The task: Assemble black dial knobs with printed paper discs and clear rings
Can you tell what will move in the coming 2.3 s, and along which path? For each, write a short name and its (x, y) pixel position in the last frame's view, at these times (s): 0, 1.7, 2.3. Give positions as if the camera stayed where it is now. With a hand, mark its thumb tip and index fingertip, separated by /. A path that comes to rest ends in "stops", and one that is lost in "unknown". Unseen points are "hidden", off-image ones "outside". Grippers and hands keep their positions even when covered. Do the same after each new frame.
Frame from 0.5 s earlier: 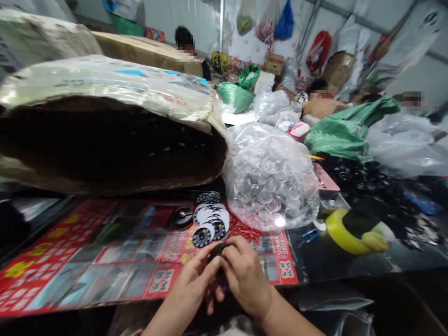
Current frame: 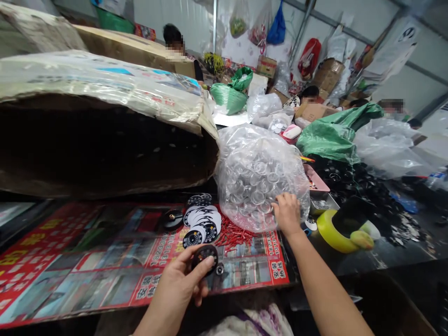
black dial knob: (171, 220) (171, 220) (175, 246)
printed paper dial disc: (192, 239) (183, 245) (182, 253)
left hand: (214, 257)/(208, 247) (137, 263)/(140, 254) (157, 234)/(176, 232)
right hand: (275, 201)/(274, 201) (194, 244)/(185, 242) (193, 246)/(191, 240)

